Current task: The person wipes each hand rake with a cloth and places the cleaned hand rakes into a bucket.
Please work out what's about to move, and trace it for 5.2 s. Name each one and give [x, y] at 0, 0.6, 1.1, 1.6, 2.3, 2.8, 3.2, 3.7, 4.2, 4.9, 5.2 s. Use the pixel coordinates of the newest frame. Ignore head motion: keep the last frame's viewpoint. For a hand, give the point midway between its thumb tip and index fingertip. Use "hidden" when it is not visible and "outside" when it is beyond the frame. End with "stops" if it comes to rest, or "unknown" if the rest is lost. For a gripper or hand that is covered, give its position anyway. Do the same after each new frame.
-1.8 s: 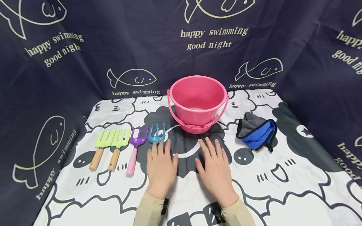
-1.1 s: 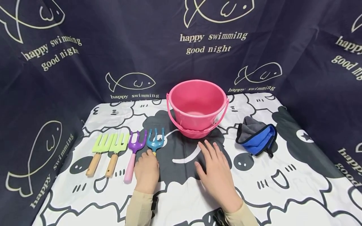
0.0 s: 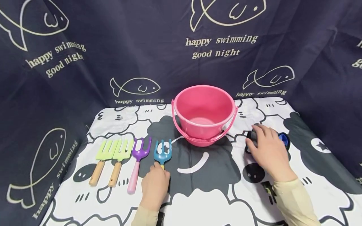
blue hand rake with yellow handle: [162, 161] [163, 161] [168, 153] [168, 148] [181, 151] [193, 133] [200, 135] [191, 173] [196, 169] [197, 166] [196, 165]
gray and blue cloth: [268, 139] [259, 145] [258, 144] [268, 129] [214, 161] [193, 162] [194, 163] [199, 161] [207, 157] [207, 153] [210, 154]
left hand: [164, 174] [165, 172] [170, 164] [169, 159] [183, 160] [193, 172] [194, 180] [196, 177] stops
right hand: [254, 135] [263, 144] [263, 142] [275, 129] [220, 167] [194, 167] [195, 163] [201, 157] [210, 149] [212, 146] [215, 147]

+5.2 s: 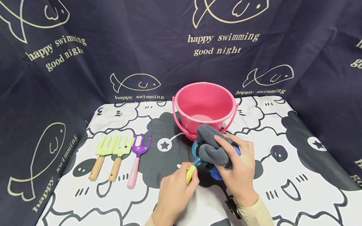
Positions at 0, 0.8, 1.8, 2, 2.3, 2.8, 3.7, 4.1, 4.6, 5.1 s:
blue hand rake with yellow handle: [197, 161] [188, 153] [199, 134] [199, 133] [205, 133] [203, 143] [207, 134] [208, 133] [194, 160] [197, 158]
gray and blue cloth: [213, 149] [226, 150] [197, 160] [195, 161] [196, 163] [195, 164] [202, 159] [203, 157] [211, 155] [226, 149]
left hand: [197, 171] [189, 162] [191, 165] [191, 166] [192, 168] [193, 166] [192, 164] [194, 163] stops
right hand: [217, 144] [233, 145] [200, 162] [201, 165] [201, 169] [201, 165] [206, 154] [206, 153] [214, 150] [227, 143]

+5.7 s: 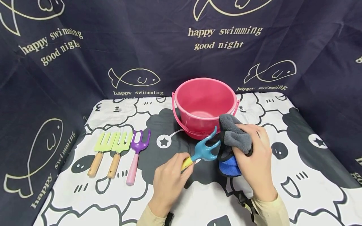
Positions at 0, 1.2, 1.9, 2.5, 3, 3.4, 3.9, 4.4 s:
blue hand rake with yellow handle: [197, 156] [200, 135] [198, 131] [198, 131] [199, 130] [202, 127] [194, 161] [197, 157]
gray and blue cloth: [234, 143] [206, 163] [198, 159] [198, 157] [199, 156] [202, 155] [208, 150] [211, 147]
right hand: [238, 134] [209, 163] [200, 156] [200, 154] [203, 152] [206, 150] [210, 145] [217, 142]

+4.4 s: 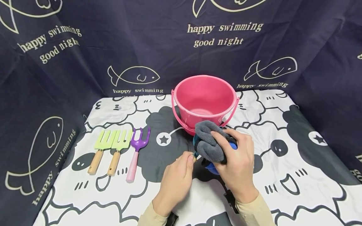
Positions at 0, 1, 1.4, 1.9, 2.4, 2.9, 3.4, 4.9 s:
blue hand rake with yellow handle: [196, 154] [194, 148] [191, 146] [196, 132] [198, 133] [198, 132] [195, 153] [182, 131]
gray and blue cloth: [210, 145] [216, 148] [231, 151] [206, 162] [197, 160] [198, 158] [210, 153] [230, 149]
left hand: [196, 160] [193, 157] [192, 154] [192, 155] [195, 154] [191, 157] [196, 157] [177, 139]
right hand: [216, 140] [221, 143] [235, 144] [209, 159] [200, 158] [202, 155] [212, 146] [233, 142]

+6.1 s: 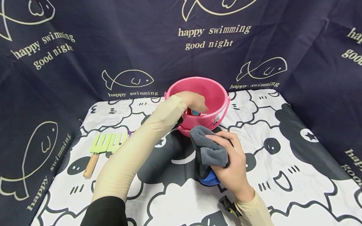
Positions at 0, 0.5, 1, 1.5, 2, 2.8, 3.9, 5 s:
purple hand rake with pink handle: [130, 133] [130, 133] [130, 133] [132, 153] [131, 153] [129, 150] [174, 148] [181, 165]
gray and blue cloth: [209, 153] [209, 153] [207, 155] [207, 156] [205, 157] [204, 158] [199, 159] [194, 156]
left hand: [204, 112] [205, 105] [145, 128] [130, 162] [131, 163] [129, 160] [177, 155] [187, 166]
right hand: [212, 147] [211, 147] [210, 149] [209, 150] [208, 151] [207, 152] [201, 154] [198, 150]

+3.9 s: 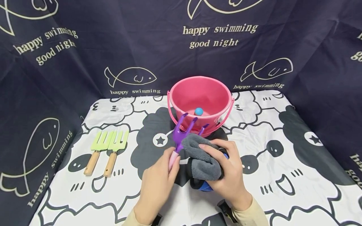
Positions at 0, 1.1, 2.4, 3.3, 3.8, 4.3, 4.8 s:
purple hand rake with pink handle: [177, 149] [184, 166] [193, 160] [185, 154] [188, 138] [189, 135] [186, 160]
gray and blue cloth: [203, 161] [198, 157] [212, 149] [212, 160] [198, 164] [195, 160] [201, 156]
left hand: [179, 155] [189, 167] [195, 166] [187, 159] [187, 160] [189, 162] [190, 161]
right hand: [205, 156] [201, 152] [216, 141] [215, 154] [198, 159] [196, 155] [204, 150]

